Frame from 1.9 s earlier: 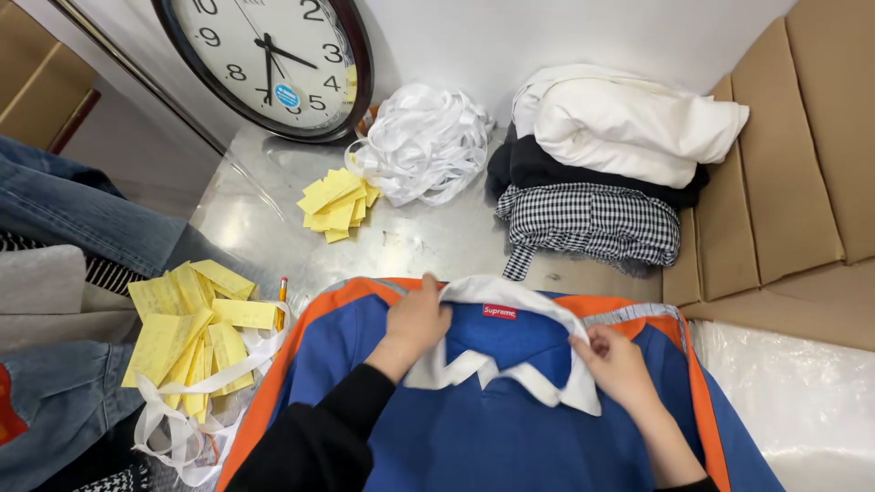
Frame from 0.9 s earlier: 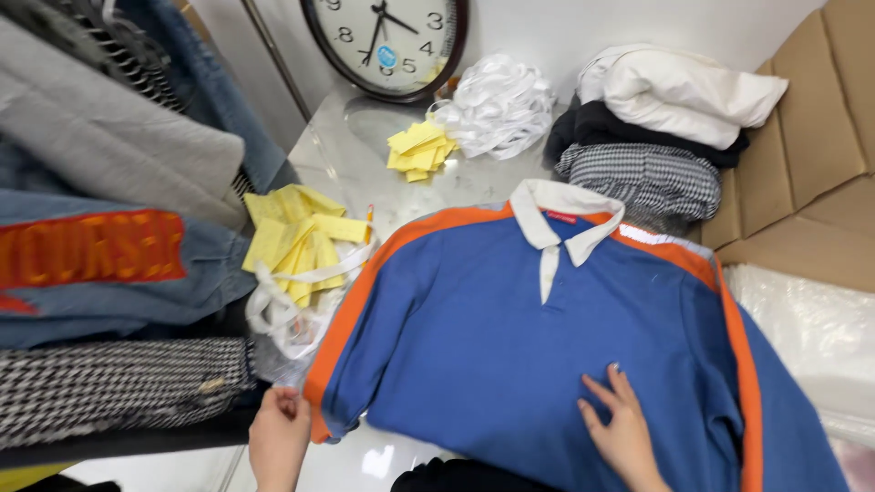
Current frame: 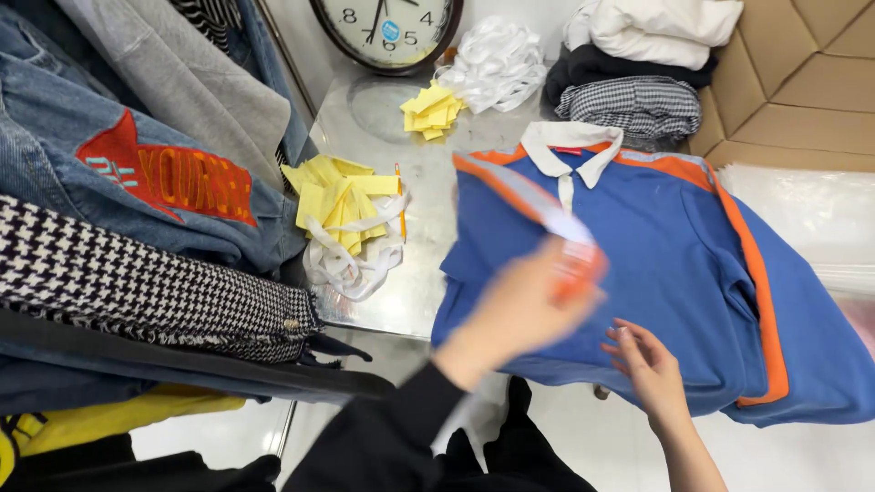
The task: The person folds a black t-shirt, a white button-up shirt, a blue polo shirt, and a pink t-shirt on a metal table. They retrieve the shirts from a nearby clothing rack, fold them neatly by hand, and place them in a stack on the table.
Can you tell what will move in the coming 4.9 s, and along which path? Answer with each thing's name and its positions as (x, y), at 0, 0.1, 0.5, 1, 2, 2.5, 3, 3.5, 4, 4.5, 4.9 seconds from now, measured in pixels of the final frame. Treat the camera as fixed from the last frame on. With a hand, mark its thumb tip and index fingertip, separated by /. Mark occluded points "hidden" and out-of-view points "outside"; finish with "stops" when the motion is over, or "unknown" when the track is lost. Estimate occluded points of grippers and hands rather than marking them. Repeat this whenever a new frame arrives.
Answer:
blue polo shirt with orange stripes: (608, 280) (612, 275) (628, 266) (623, 281) (606, 271) (645, 252) (612, 260) (588, 272) (591, 266) (582, 245) (593, 238)
left hand: (589, 296)/(575, 266) (647, 333)/(627, 304) (483, 264)/(488, 283) (451, 253)/(459, 253) (610, 312)/(608, 267) outside/(823, 258) (516, 327)/(521, 311) (455, 332)/(452, 311) (445, 276)/(437, 274) (500, 170)/(484, 171) (485, 171)/(487, 171)
right hand: (624, 336)/(613, 330) (663, 339)/(645, 341) (666, 348)/(698, 345) (733, 387)/(718, 357) (772, 398)/(786, 411) outside (697, 280)/(692, 279) (743, 285)/(735, 282) (764, 263)/(766, 263) (682, 174)/(695, 173) (711, 189)/(708, 188)

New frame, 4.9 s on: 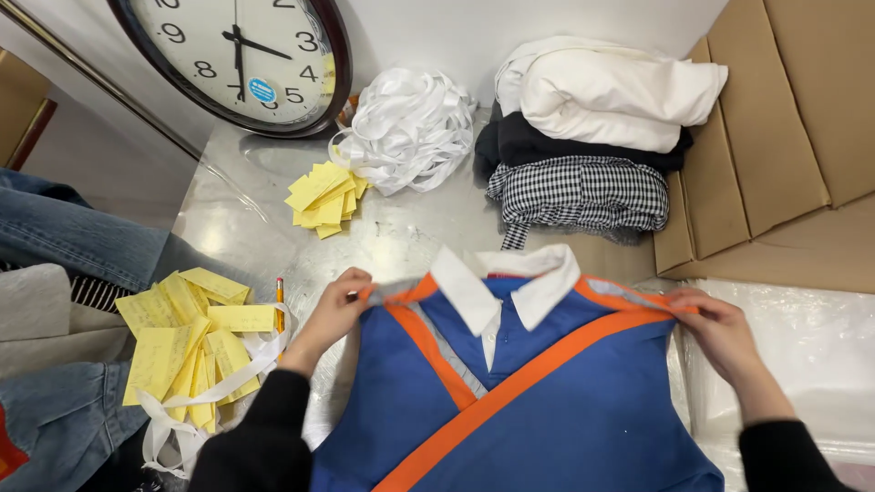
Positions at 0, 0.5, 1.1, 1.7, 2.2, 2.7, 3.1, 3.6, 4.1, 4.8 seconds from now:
blue polo shirt with orange stripes: (517, 396) (512, 421) (502, 468) (508, 480) outside outside outside outside outside outside
left hand: (380, 300)/(382, 301) (369, 337)/(383, 327) (363, 397)/(399, 382) (388, 423)/(385, 366) (354, 463)/(363, 458) outside/(362, 445) (361, 480)/(345, 447) outside outside/(352, 471) outside
right hand: (673, 312)/(670, 311) (640, 368)/(636, 326) (660, 417)/(643, 409) (641, 444)/(649, 407) outside/(644, 471) outside/(647, 456) outside/(646, 459) outside outside/(627, 484) outside

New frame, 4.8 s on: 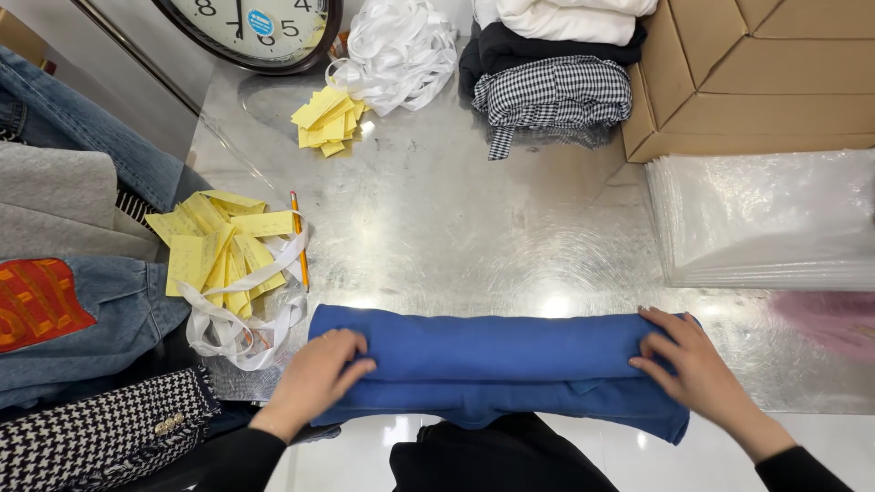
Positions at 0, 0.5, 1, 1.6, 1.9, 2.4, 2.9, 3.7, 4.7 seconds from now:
blue polo shirt with orange stripes: (503, 358) (510, 330) (510, 331) (517, 335) (523, 333) (686, 344) (604, 325) (637, 265) (602, 280)
left hand: (376, 367)/(362, 351) (382, 332)/(383, 288) (397, 373)/(385, 355) (383, 383)/(358, 344) (409, 348)/(396, 329) (764, 294)/(759, 289) (679, 379)/(678, 355) (591, 277)/(593, 270) (641, 261)/(652, 248)
right hand: (633, 362)/(648, 350) (626, 324)/(621, 283) (620, 375)/(639, 346) (535, 313)/(529, 296) (563, 304)/(535, 293) (586, 290)/(550, 284) (595, 292)/(553, 290) (580, 266)/(553, 268) (677, 271)/(663, 253)

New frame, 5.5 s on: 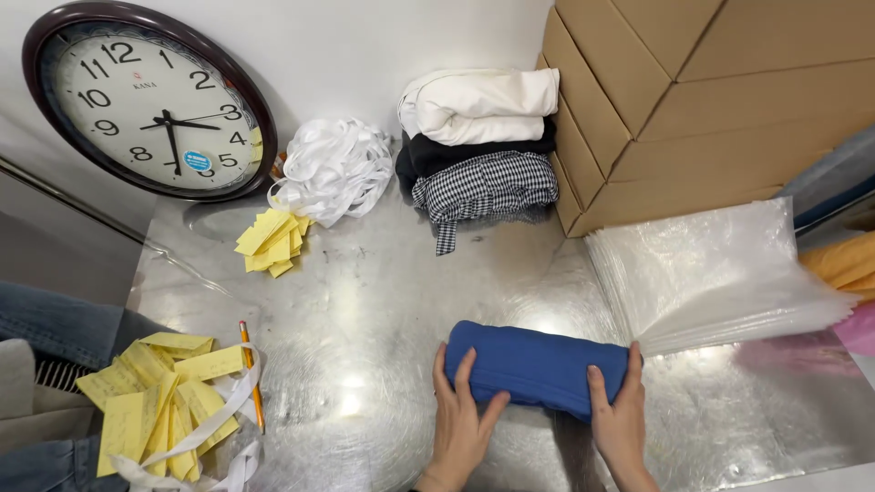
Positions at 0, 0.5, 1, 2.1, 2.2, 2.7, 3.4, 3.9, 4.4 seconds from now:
blue polo shirt with orange stripes: (537, 369) (492, 234) (497, 206) (496, 185) stops
pink t-shirt: (860, 328) (860, 328) (860, 328) (860, 328) (860, 328) (860, 328) (860, 328) outside outside
left hand: (503, 391)/(465, 347) (470, 259)/(437, 229) (472, 235)/(440, 195) (507, 392)/(461, 328) (519, 411)/(485, 353) (708, 422)/(717, 393) outside outside outside
right hand: (593, 368)/(636, 343) (532, 213)/(550, 194) (531, 176)/(526, 161) (708, 449)/(711, 424) (746, 480)/(746, 453) outside outside outside outside

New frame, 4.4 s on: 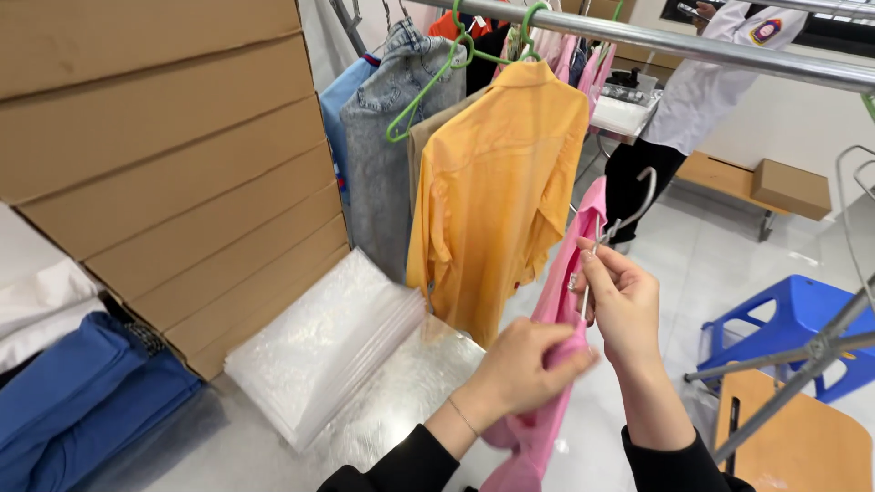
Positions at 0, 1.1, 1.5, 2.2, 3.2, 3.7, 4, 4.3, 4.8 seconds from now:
pink t-shirt: (550, 362) (603, 340) (606, 345) (624, 375) outside outside outside outside outside
silver wire hanger: (599, 253) outside outside outside hidden hidden hidden hidden hidden
left hand: (598, 355)/(552, 363) (685, 275)/(655, 290) (693, 269)/(665, 282) (722, 294)/(700, 313) outside outside outside outside outside
right hand: (589, 251)/(577, 240) outside outside outside outside outside outside outside (311, 371)/(296, 370)

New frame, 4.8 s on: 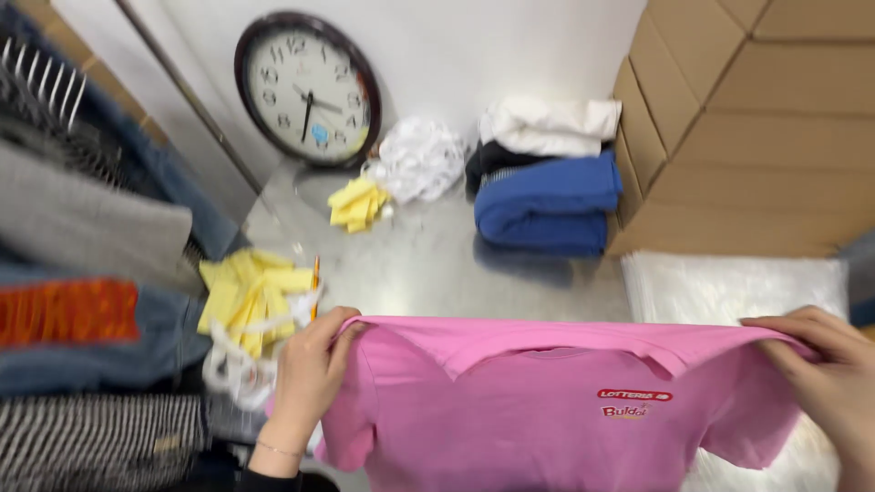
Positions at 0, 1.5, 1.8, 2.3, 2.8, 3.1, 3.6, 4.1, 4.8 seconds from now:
pink t-shirt: (547, 410) (503, 371) (499, 366) (517, 349) (518, 377) (508, 362) (505, 345) (507, 362) (508, 374)
left hand: (362, 325)/(361, 326) (331, 299)/(327, 316) (331, 294)/(324, 306) (495, 332)/(481, 303) (444, 304)/(436, 276) (502, 316)/(499, 292) (513, 303)/(533, 319) (425, 292)/(423, 280) (405, 293)/(407, 291)
right hand: (757, 334)/(746, 321) (712, 330)/(736, 326) (551, 366)/(548, 357) (561, 363)/(557, 356) (688, 373)/(740, 402) (701, 364)/(711, 380) (550, 385)/(546, 350) (598, 323)/(608, 314) (616, 307)/(619, 294)

